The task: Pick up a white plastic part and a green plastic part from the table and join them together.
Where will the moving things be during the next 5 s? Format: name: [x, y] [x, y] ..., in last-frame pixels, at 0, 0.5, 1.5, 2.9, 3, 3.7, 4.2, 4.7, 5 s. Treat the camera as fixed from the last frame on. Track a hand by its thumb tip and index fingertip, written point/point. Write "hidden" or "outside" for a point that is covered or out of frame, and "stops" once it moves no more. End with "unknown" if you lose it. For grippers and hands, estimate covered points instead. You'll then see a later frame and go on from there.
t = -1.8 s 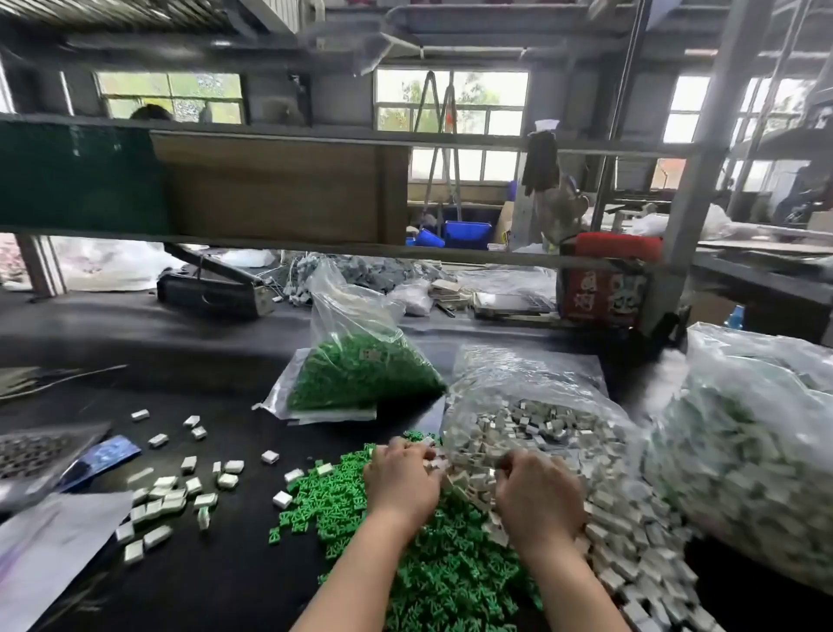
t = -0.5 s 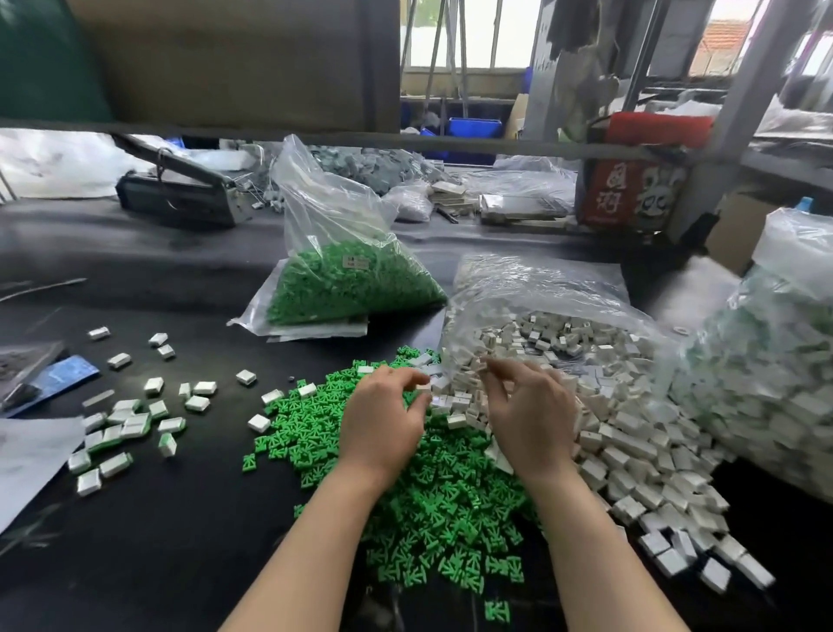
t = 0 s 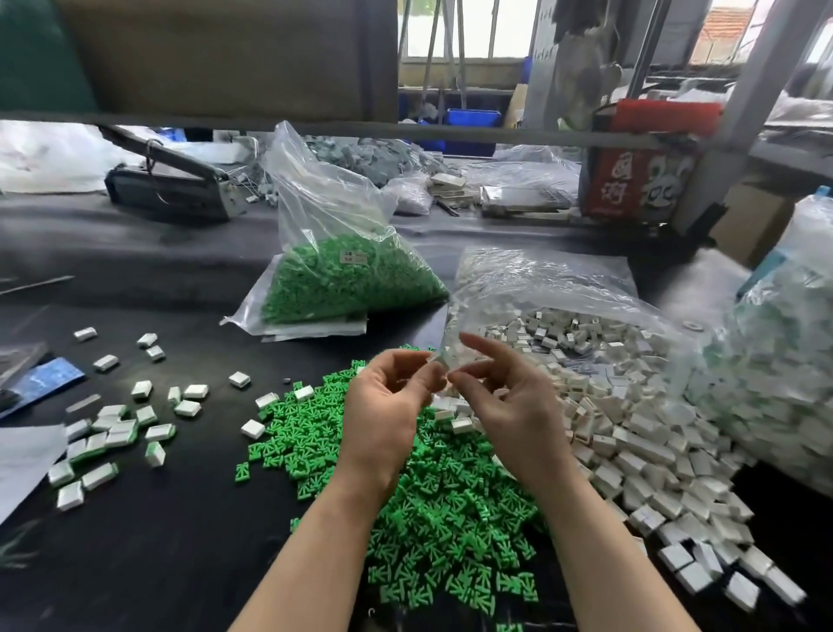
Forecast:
small white plastic part: [439, 364] [407, 349] [444, 364] [445, 362] [446, 363] [445, 368] [443, 359] [445, 359] hidden
small green plastic clip: hidden hidden [457, 356] [449, 369] [450, 370] [447, 376] [447, 367] stops
left hand: [439, 364]/[438, 360] [418, 355]/[403, 344] [462, 384]/[446, 360] [446, 384]/[443, 356] [445, 386]/[445, 358] [442, 391]/[442, 364] [446, 382]/[443, 352] [446, 385]/[445, 357] [441, 379]/[438, 353]
right hand: [452, 376]/[457, 340] [403, 446]/[400, 428] [469, 368]/[467, 344] [451, 374]/[452, 365] [450, 377]/[452, 368] [449, 382]/[450, 373] [450, 373]/[454, 361] [450, 375]/[454, 357] [449, 371]/[445, 358]

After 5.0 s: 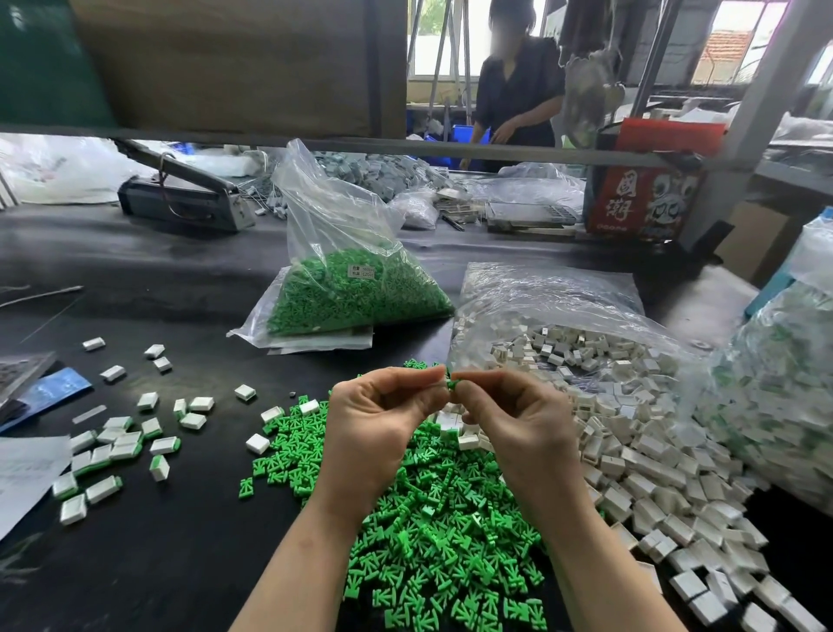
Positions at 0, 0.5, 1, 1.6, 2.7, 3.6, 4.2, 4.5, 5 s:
right hand: [457, 388]/[453, 375] [460, 384]/[453, 380] [451, 394]/[448, 385] [452, 392]/[449, 385] [456, 382]/[453, 371] [453, 381]/[450, 366] [463, 385]/[445, 368] [459, 388]/[446, 366] [471, 383]/[470, 344]

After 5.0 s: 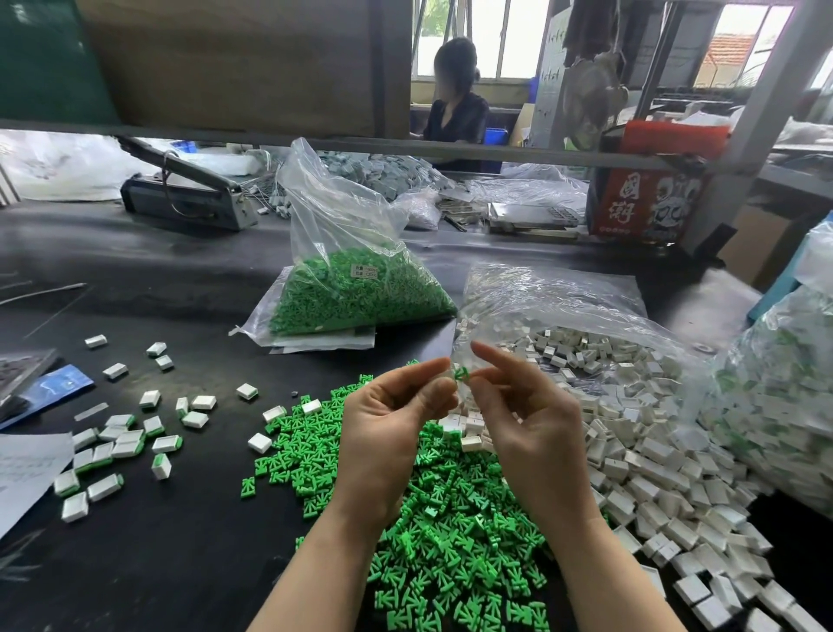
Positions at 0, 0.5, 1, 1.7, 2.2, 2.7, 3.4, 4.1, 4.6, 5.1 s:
small green plastic clip: [459, 373] [455, 383] hidden hidden hidden hidden hidden [447, 389] [473, 378] hidden
left hand: [454, 387]/[454, 362] [449, 376]/[458, 371] [452, 378]/[462, 411] [452, 382]/[487, 406] [403, 371]/[423, 417] [425, 366]/[446, 424] [433, 369]/[450, 422] [415, 362]/[431, 416] [408, 361]/[433, 416] [425, 366]/[443, 421]
right hand: [475, 384]/[475, 346] [457, 394]/[458, 379] [456, 392]/[457, 409] [464, 391]/[436, 414] [525, 386]/[522, 420] [462, 380]/[453, 430] [450, 386]/[436, 424] [461, 390]/[443, 429] [483, 376]/[484, 417] [455, 384]/[449, 426]

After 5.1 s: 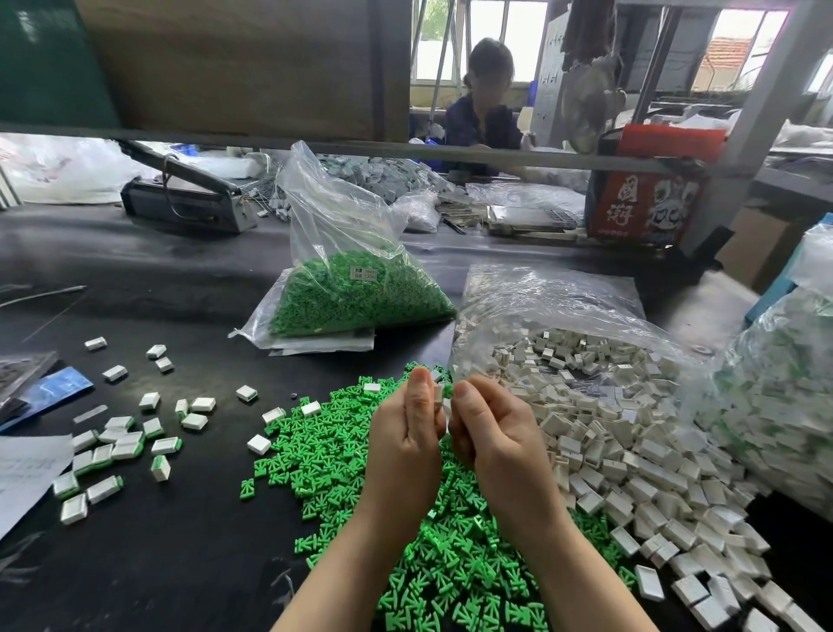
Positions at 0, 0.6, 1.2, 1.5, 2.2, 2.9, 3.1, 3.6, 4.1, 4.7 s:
left hand: [424, 367]/[442, 421] [433, 371]/[445, 422] [443, 379]/[448, 434] [436, 373]/[448, 419] [446, 381]/[459, 421] [443, 381]/[467, 391] [443, 382]/[467, 392] [443, 382]/[464, 395] [465, 390]/[467, 399] [403, 365]/[418, 402]
right hand: [453, 385]/[448, 427] [447, 395]/[443, 432] [450, 405]/[446, 436] [440, 396]/[428, 424] [452, 384]/[446, 419] [449, 394]/[450, 361] [448, 398]/[450, 365] [448, 398]/[447, 366] [469, 382]/[460, 384] [473, 407]/[470, 382]

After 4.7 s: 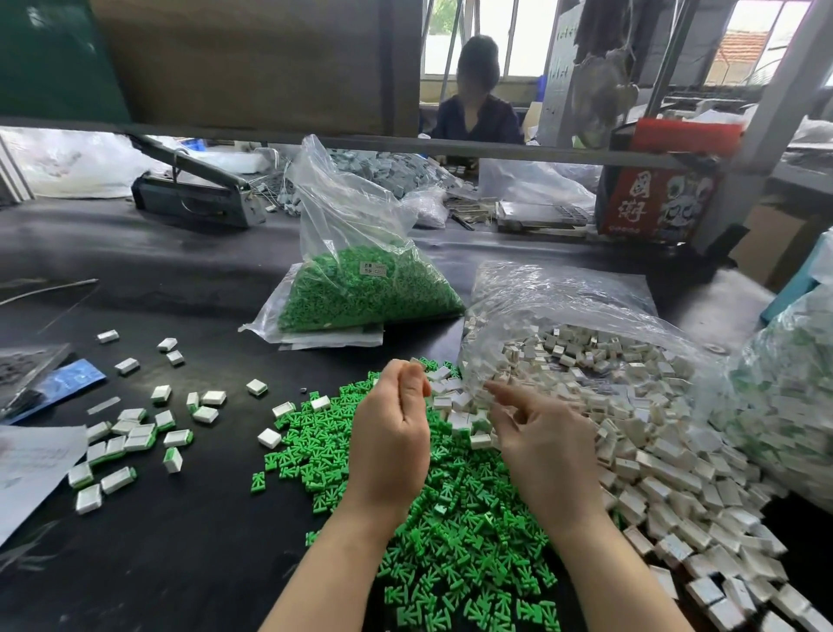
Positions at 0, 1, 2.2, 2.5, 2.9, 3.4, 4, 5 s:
small white plastic part: hidden [464, 370] hidden hidden [462, 393] [469, 394] stops
small green plastic clip: hidden [484, 371] [473, 384] [470, 388] [469, 393] [476, 400] stops
left hand: [415, 361]/[430, 398] [466, 378]/[472, 378] [483, 391]/[486, 431] [476, 395]/[491, 415] [473, 402]/[477, 431] [477, 406]/[481, 411] [467, 406]/[459, 439] [471, 405]/[491, 429]
right hand: [484, 404]/[482, 379] [490, 384]/[487, 368] [480, 381]/[480, 375] [476, 385]/[471, 377] [471, 399]/[466, 386] [477, 404]/[474, 395] [480, 411]/[472, 390] [488, 398]/[479, 404]

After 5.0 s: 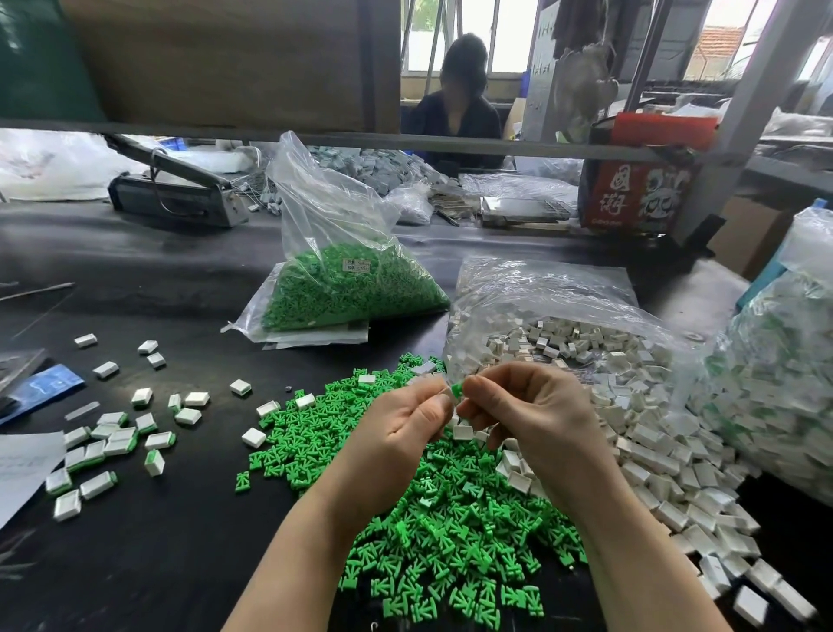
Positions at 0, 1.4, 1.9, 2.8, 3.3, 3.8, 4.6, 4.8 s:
small white plastic part: [448, 390] hidden hidden hidden hidden hidden [436, 374] [443, 371]
small green plastic clip: [457, 390] [455, 400] [449, 380] [439, 367] [448, 362] [448, 370] [441, 378] [449, 379]
left hand: [451, 396]/[472, 420] [459, 402]/[460, 432] [450, 385]/[484, 411] [443, 377]/[473, 387] [453, 365]/[458, 398] [439, 375]/[442, 367] [440, 383]/[439, 360] [448, 384]/[443, 354]
right hand: [467, 389]/[460, 396] [456, 400]/[455, 406] [454, 382]/[449, 382] [448, 383]/[438, 359] [448, 383]/[450, 356] [448, 386]/[447, 364] [446, 393]/[442, 373] [448, 391]/[449, 372]

